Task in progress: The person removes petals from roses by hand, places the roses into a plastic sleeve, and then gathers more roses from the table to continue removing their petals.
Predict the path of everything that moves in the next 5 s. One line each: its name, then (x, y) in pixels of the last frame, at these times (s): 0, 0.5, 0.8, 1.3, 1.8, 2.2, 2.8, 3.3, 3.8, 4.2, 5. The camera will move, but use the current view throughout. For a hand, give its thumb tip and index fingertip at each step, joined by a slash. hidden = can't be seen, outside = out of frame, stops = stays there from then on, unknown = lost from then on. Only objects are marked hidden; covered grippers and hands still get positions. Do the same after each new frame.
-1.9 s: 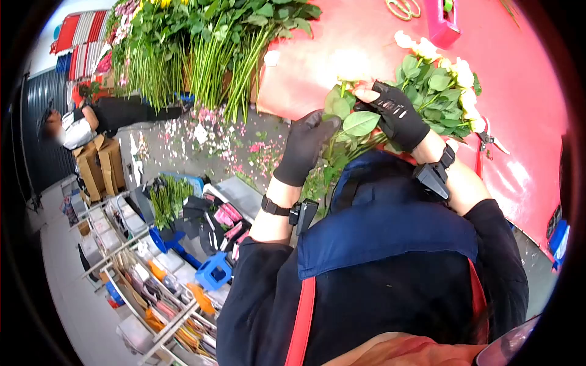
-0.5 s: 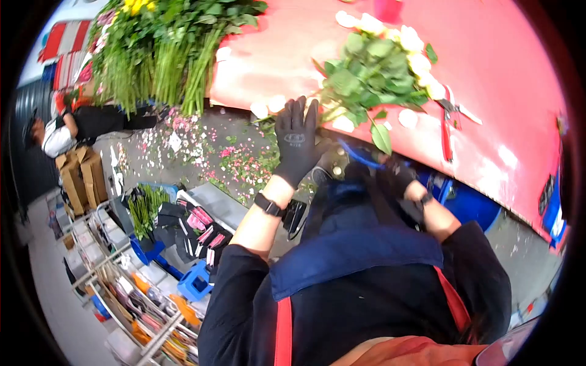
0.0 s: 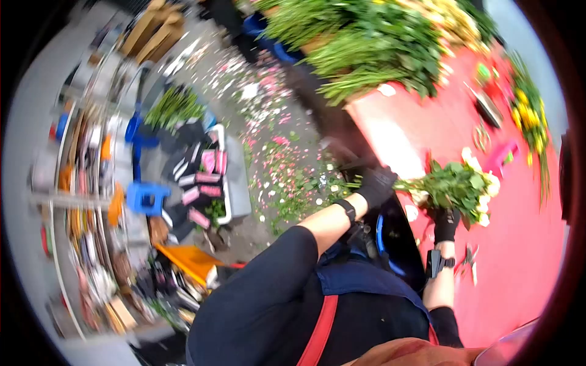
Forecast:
loose bunch of cream roses: (455, 188) (451, 171) stops
packed bunch of cream roses: hidden (242, 314) (242, 314) (242, 314) (243, 316) (234, 326) (213, 326) (247, 296) (274, 264) (275, 259) (341, 272)
black and clear plastic sleeve: hidden (249, 322) (249, 322) (249, 322) (250, 322) (235, 332) (201, 335) (231, 283) (268, 254) (265, 251) (394, 299)
left hand: (392, 187)/(392, 179) (347, 233)/(341, 215) (271, 276)/(268, 271) (229, 321)/(224, 320) (241, 327)/(233, 322) (236, 342)/(232, 340) (180, 336)/(177, 333) (199, 315)/(206, 304) (224, 300)/(234, 297) (244, 306)/(246, 301) (248, 286)/(246, 265)
right hand: (446, 198)/(440, 201) (426, 193)/(430, 189) (357, 213)/(360, 209) (264, 257)/(266, 254) (244, 301)/(242, 297) (245, 292)/(246, 289) (199, 313)/(201, 306) (274, 241)/(271, 232) (312, 203)/(319, 195) (309, 192)/(316, 184) (476, 234)/(486, 221)

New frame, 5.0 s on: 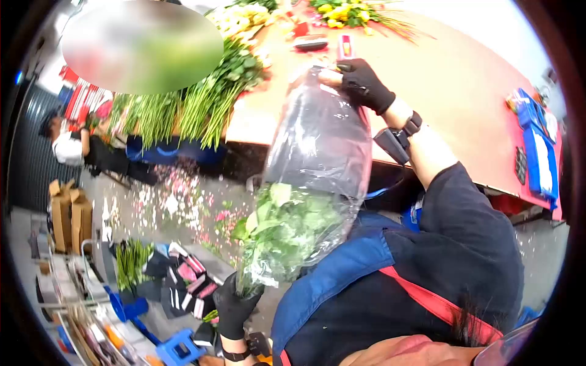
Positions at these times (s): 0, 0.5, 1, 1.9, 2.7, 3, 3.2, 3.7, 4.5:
loose bunch of cream roses: (322, 98) (322, 98) (322, 98) (322, 98) (322, 86) (336, 103) (340, 106) (346, 95) (346, 95)
packed bunch of cream roses: (298, 206) (344, 121) (252, 74) (281, 93) (271, 97) (270, 102) (269, 103) (267, 96) (267, 96)
black and clear plastic sleeve: (316, 160) (375, 111) (424, 31) (372, 28) stops
white paper card: hidden hidden (278, 16) (293, 51) (395, 44) stops
left hand: (263, 288)/(244, 273) (296, 171)/(284, 149) (262, 137)/(256, 134) (269, 138)/(267, 137) (268, 130)/(268, 134) (265, 133)/(264, 138) (257, 137)/(246, 137) (293, 98)/(286, 94) (290, 95)/(286, 85)
right hand: (324, 87)/(324, 77) (400, 44)/(402, 47) (454, 49)/(453, 43) (330, 43)/(329, 43) (312, 94)/(308, 87) (312, 118)/(316, 110) (320, 116)/(323, 107) (293, 81)/(296, 85) (297, 87)/(293, 88)

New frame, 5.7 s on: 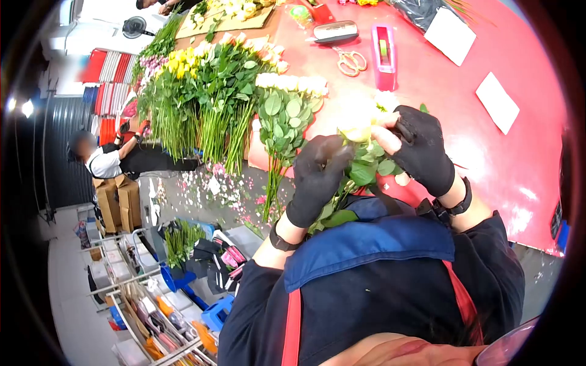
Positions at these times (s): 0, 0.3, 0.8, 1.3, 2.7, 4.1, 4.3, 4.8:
single cream rose: (357, 124) (354, 131) (306, 153) (305, 168) (294, 170) hidden hidden hidden
single cream rose: hidden hidden hidden hidden hidden hidden (304, 87) (324, 91)
left hand: (343, 153)/(340, 145) (343, 155)/(341, 148) (304, 176)/(311, 171) (307, 185)/(312, 171) (302, 189)/(301, 177) (315, 117)/(312, 115) (308, 100)/(298, 99) (329, 111)/(319, 113)
right hand: (376, 135)/(388, 134) (364, 142)/(373, 137) (343, 131)/(345, 125) (325, 161)/(327, 158) (311, 173)/(315, 169) (365, 137)/(362, 127) (337, 133)/(336, 127) (333, 95)/(341, 97)

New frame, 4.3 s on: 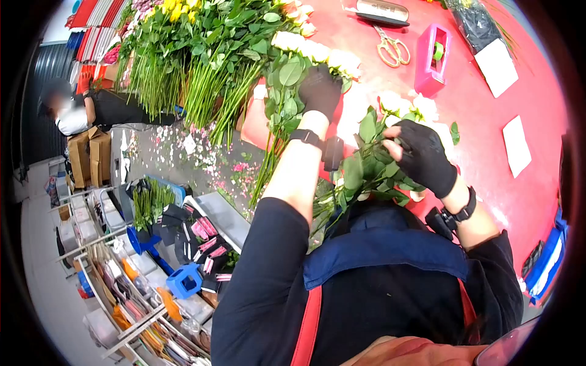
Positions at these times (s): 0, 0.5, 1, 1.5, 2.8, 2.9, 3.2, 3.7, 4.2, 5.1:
single cream rose: (337, 62) (386, 84) (381, 109) (367, 132) (364, 146) (363, 146) (352, 134) (433, 135) hidden hidden
single cream rose: hidden hidden hidden hidden hidden hidden hidden hidden (292, 39) (331, 137)
left hand: (338, 79)/(325, 74) (383, 111)/(371, 109) (369, 141)/(368, 140) (353, 163)/(352, 156) (348, 165)/(357, 162) (348, 163)/(357, 161) (343, 155)/(353, 150) (345, 119)/(341, 109) (271, 112)/(263, 111) (324, 177)/(322, 165)
right hand: (390, 144)/(391, 137) (400, 96)/(406, 100) (411, 129)/(413, 119) (408, 142)/(413, 135) (384, 163)/(386, 153) (384, 163)/(386, 155) (395, 146)/(399, 144) (408, 157)/(409, 146) (406, 138)/(405, 130) (348, 197)/(347, 183)

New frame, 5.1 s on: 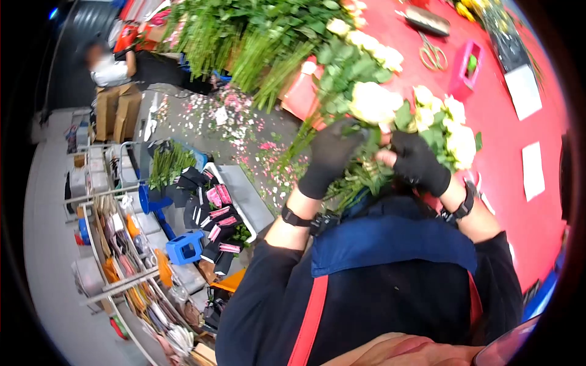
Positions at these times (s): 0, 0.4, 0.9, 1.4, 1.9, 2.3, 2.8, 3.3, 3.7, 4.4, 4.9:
single cream rose: (374, 102) (382, 115) (371, 107) (378, 123) (373, 125) (384, 129) (393, 131) (455, 134) hidden hidden hidden
single cream rose: hidden hidden hidden hidden hidden hidden hidden hidden (362, 37) (401, 102) (400, 108)
left hand: (363, 137)/(362, 127) (370, 140)/(375, 130) (364, 134)/(370, 123) (369, 148)/(368, 141) (366, 149)/(365, 142) (381, 156)/(373, 142) (381, 151)/(378, 143) (394, 109)/(392, 102) (343, 82)/(332, 78) (384, 121)/(378, 100) (384, 128)/(386, 117)
right hand: (381, 158)/(381, 148) (405, 137)/(408, 127) (402, 152)/(406, 142) (394, 132)/(400, 132) (397, 138)/(399, 139) (404, 141)/(405, 135) (416, 148)/(419, 148) (428, 155)/(428, 142) (420, 125)/(421, 115) (383, 129)/(378, 110) (426, 125)/(428, 118)

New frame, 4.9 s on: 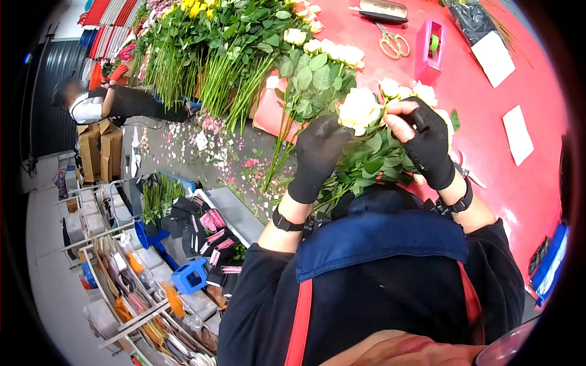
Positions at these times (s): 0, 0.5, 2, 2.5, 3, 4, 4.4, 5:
single cream rose: (359, 110) (363, 116) (354, 112) (353, 112) (338, 110) stops
left hand: (347, 133)/(349, 121) (353, 142)/(354, 130) (336, 134)/(344, 133) (339, 139)/(341, 132) (324, 134)/(334, 133) (332, 136)/(335, 145) (331, 133)/(338, 133) (335, 131)/(345, 127)
right hand: (388, 122)/(389, 115) (381, 121)/(381, 119) (375, 131)/(376, 131) (367, 133)/(369, 129) (374, 126)/(375, 124) (357, 122)/(361, 118) (358, 120)/(360, 114) (357, 116)/(352, 108)

